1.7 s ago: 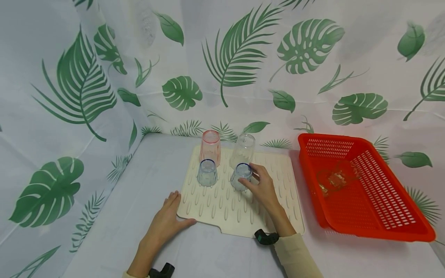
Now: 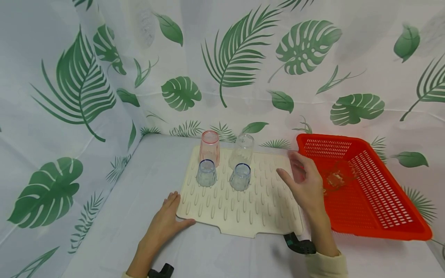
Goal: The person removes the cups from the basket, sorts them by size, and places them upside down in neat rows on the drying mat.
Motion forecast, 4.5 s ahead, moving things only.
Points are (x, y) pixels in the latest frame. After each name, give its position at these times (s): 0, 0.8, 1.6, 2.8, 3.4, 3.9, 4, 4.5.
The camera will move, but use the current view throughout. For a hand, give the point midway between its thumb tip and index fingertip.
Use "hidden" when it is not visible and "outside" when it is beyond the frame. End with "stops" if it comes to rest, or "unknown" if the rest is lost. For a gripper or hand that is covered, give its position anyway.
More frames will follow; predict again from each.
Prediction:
yellow-green glass: (327, 186) (327, 186) (327, 186) (327, 186) (330, 186) (332, 184) (332, 182) (337, 179)
right hand: (291, 162) (332, 172) (342, 175) (332, 181) (333, 184) (335, 183) (336, 182) (345, 176)

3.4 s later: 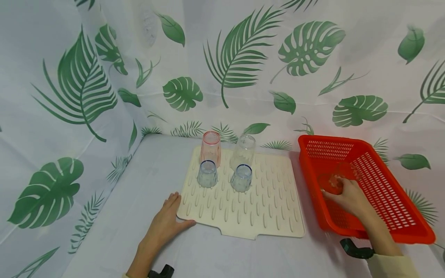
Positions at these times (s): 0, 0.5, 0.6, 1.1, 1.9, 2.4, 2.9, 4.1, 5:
yellow-green glass: (332, 188) (334, 186) (335, 184) (340, 181) (340, 174) (328, 176) (313, 181) (283, 189) (259, 200)
left hand: (196, 207) (197, 207) (196, 207) (196, 207) (196, 207) (197, 207) (196, 207) (217, 194) (250, 207)
right hand: (335, 186) (337, 185) (338, 184) (347, 178) (351, 171) (339, 174) (321, 180) (290, 189) (265, 200)

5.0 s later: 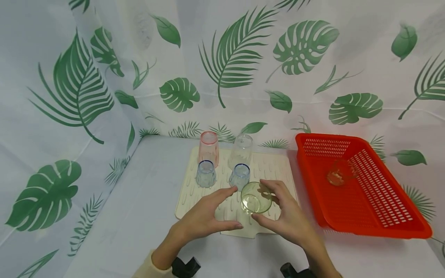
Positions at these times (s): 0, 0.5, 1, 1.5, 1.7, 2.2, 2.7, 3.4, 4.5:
yellow-green glass: (256, 198) (250, 204) (246, 209) (243, 208) (242, 208) (242, 208) (240, 209) (239, 205) (238, 205)
left hand: (247, 205) (250, 208) (249, 208) (249, 207) (249, 208) (249, 210) (248, 208) (245, 205) (235, 208)
right hand: (262, 198) (256, 204) (252, 208) (250, 207) (249, 208) (250, 207) (245, 209) (242, 210) (254, 203)

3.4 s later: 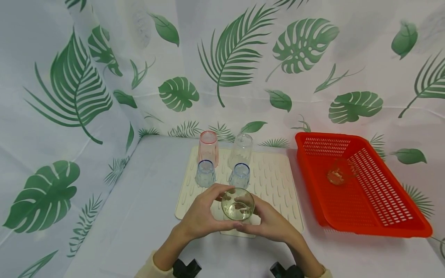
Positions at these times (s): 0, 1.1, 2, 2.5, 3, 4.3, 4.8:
yellow-green glass: (238, 205) (238, 205) (229, 192) (216, 190) (206, 195) (202, 193) (201, 193)
left hand: (245, 205) (235, 209) (206, 202) (200, 205) (197, 207) unknown
right hand: (242, 210) (254, 202) (240, 189) (225, 186) (215, 189) (209, 187) (208, 187)

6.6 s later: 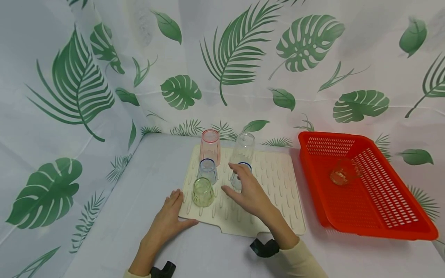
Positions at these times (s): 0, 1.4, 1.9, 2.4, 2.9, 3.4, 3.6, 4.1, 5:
right hand: (233, 176) (250, 174) (269, 165) (291, 155) (319, 145) (339, 146) (342, 147) (349, 156) (351, 168)

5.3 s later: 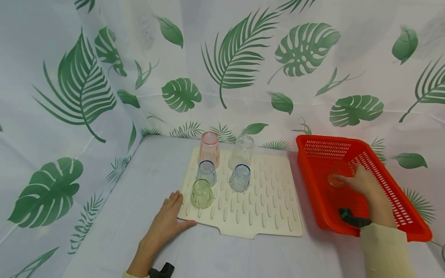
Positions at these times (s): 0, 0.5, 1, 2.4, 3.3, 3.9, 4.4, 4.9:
pale yellowish clear glass: (341, 175) (339, 176) (337, 176) (341, 168) (339, 161) (318, 162) (301, 170) (285, 181)
right hand: (347, 172) (350, 176) (348, 176) (353, 168) (349, 161) (327, 161) (308, 173) (292, 183)

